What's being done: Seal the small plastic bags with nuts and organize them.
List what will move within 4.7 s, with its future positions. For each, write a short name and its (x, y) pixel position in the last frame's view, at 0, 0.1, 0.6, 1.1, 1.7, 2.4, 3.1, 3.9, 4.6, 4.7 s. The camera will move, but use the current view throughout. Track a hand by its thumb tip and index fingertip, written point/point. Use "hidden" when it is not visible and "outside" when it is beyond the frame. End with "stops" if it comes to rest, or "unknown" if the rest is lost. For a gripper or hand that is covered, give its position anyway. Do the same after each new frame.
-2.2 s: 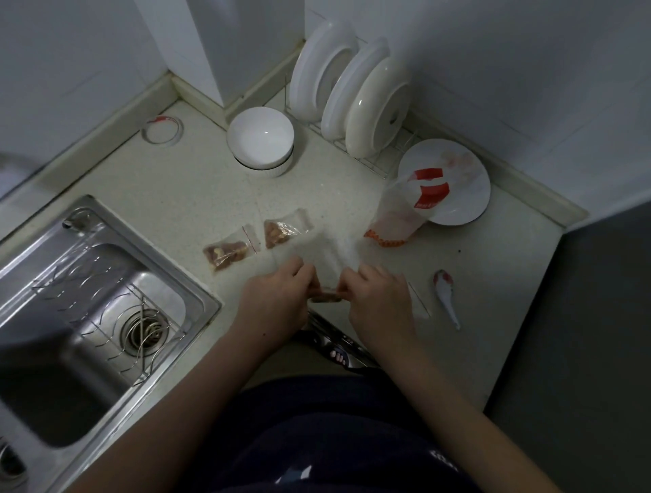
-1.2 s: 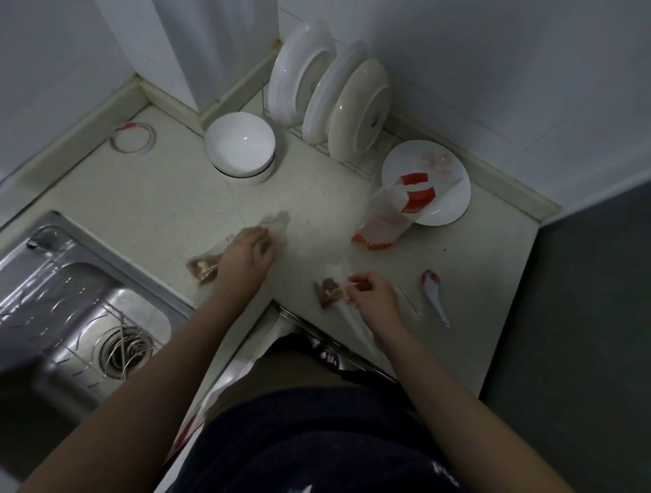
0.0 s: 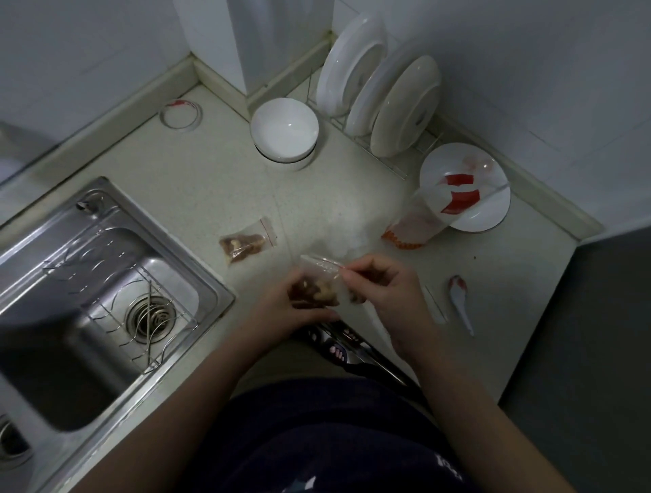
small zip bag of nuts: (319, 283) (323, 284) (338, 284) (338, 291) (350, 300) (341, 295) (340, 304) (327, 255) hidden hidden
small zip bag of nuts: (246, 242) (246, 242) (246, 242) (246, 242) (246, 242) (246, 242) (246, 242) (238, 232) (290, 257) (300, 258)
left hand: (335, 315)/(328, 285) (335, 314)/(331, 292) (325, 274)/(329, 276) (317, 276)/(321, 284) (340, 282)/(337, 287) (349, 295)/(338, 297) (324, 291)/(322, 287) (254, 258)/(252, 249) (272, 242)/(279, 245) (281, 247)/(284, 246)
right hand: (339, 275)/(339, 275) (349, 271)/(349, 269) (358, 279)/(357, 283) (371, 287)/(366, 291) (370, 278)/(367, 291) (356, 288)/(357, 297) (345, 293)/(341, 288) (352, 262)/(345, 252) (315, 247)/(314, 250) (323, 251)/(320, 254)

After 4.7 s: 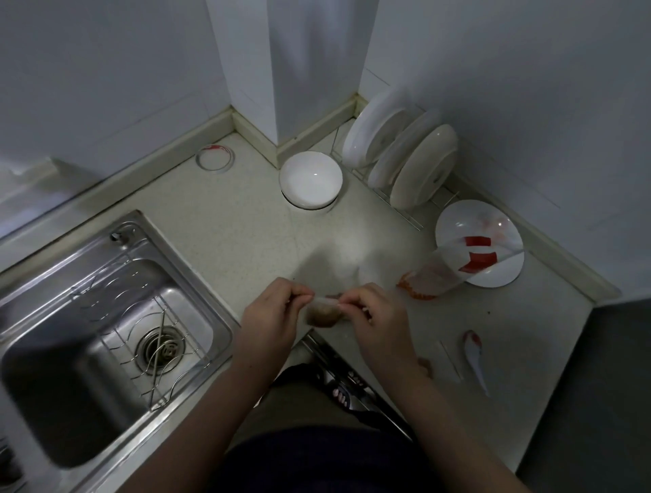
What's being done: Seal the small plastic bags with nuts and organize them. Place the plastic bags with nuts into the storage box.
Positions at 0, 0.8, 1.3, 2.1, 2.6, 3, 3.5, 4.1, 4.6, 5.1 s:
small zip bag of nuts: (369, 338) (369, 338) (369, 338) (369, 338) (369, 338) (366, 332) (410, 355) (418, 377) (428, 434) outside
small zip bag of nuts: hidden (352, 304) (352, 304) (352, 304) (352, 304) (350, 302) (359, 311) (350, 326) (376, 371) outside
small zip bag of nuts: (324, 312) (342, 341) (347, 354) (364, 348) (354, 321) (341, 314) (357, 317) (352, 332) (378, 376) outside
small zip bag of nuts: (435, 365) (435, 365) (435, 365) (435, 365) (435, 365) (435, 365) (429, 356) (427, 375) (437, 435) outside
left hand: (303, 296)/(307, 295) (328, 325)/(328, 329) (345, 340)/(335, 345) (355, 336)/(355, 338) (357, 331)/(353, 321) (351, 316)/(341, 304) (353, 320)/(350, 317) (360, 330)/(348, 326) (388, 379)/(385, 369) outside
right hand: (344, 303)/(341, 306) (358, 328)/(357, 338) (358, 335)/(355, 348) (383, 349)/(376, 347) (394, 324)/(395, 321) (390, 328)/(398, 333) (433, 348)/(439, 351) (414, 362)/(420, 361) (444, 421)/(435, 413) outside

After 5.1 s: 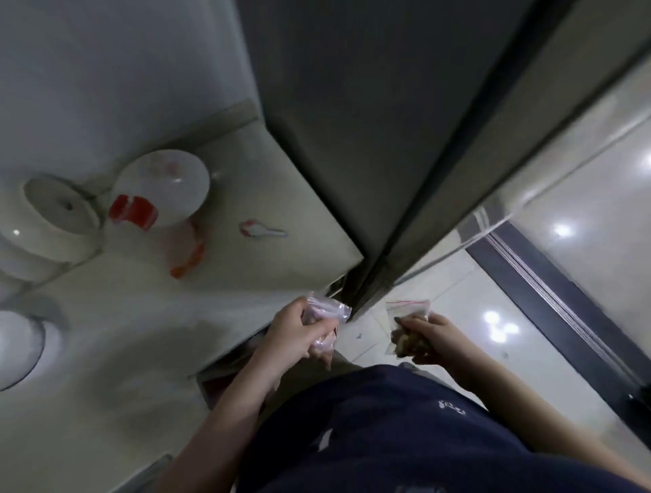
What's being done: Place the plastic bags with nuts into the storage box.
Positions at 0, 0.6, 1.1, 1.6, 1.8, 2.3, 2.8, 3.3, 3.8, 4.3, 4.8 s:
small zip bag of nuts: (408, 329) outside outside outside outside outside outside hidden hidden hidden hidden
small zip bag of nuts: (325, 324) (561, 432) outside outside outside outside outside hidden hidden hidden hidden
small zip bag of nuts: (325, 329) (540, 428) outside outside outside outside outside outside outside hidden hidden
small zip bag of nuts: (409, 327) outside outside outside outside outside outside hidden hidden hidden hidden
left hand: (338, 319)/(331, 308) (556, 433)/(546, 428) outside outside outside outside outside outside outside unknown
right hand: (398, 318)/(396, 329) outside outside outside outside outside outside unknown

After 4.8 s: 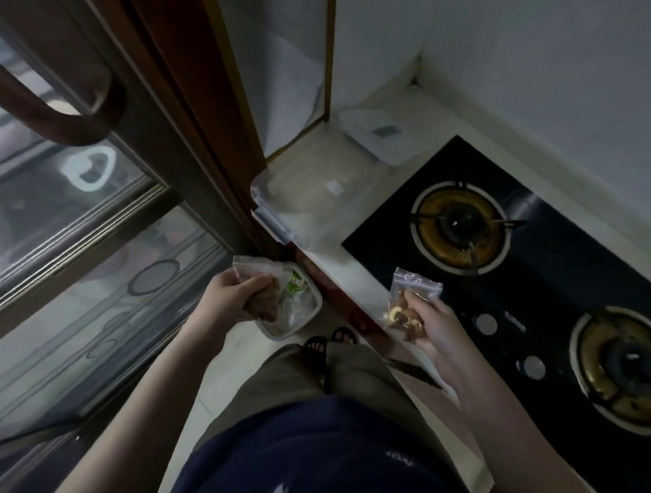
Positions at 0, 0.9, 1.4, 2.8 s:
small zip bag of nuts: (410, 305) (331, 180) (330, 182) hidden
small zip bag of nuts: (258, 290) (313, 205) (310, 200) hidden
small zip bag of nuts: (259, 294) (314, 207) (311, 203) hidden
small zip bag of nuts: (412, 302) (333, 178) (333, 176) hidden
white storage box lid with grey handle: (384, 133) (384, 133) (384, 133) (321, 183)
left hand: (272, 277)/(269, 288) (307, 195)/(319, 199) (296, 186)/(295, 172) (276, 204)/(271, 220)
right hand: (404, 291)/(401, 289) (332, 178)/(335, 182) (354, 138)/(354, 151) (341, 187)/(348, 209)

